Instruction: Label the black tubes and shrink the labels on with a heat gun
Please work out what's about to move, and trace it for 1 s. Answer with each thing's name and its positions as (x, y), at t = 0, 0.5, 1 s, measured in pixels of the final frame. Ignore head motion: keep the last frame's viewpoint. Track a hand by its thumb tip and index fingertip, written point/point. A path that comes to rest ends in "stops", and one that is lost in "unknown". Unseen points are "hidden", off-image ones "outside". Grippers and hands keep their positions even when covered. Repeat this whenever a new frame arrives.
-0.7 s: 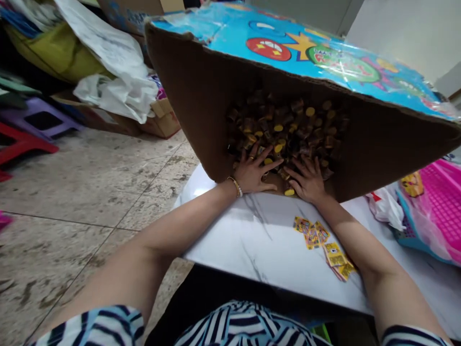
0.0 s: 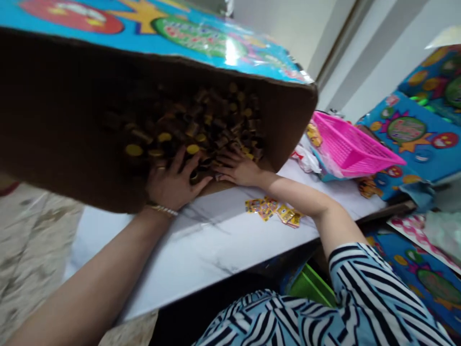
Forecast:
blue printed cardboard box of tubes: (162, 104) (170, 98) (170, 98)
left hand: (212, 181)/(202, 155) (204, 188)/(200, 167) (252, 218)/(251, 218)
right hand: (221, 180)/(214, 170) (284, 215)/(280, 202) (305, 230)/(311, 215)

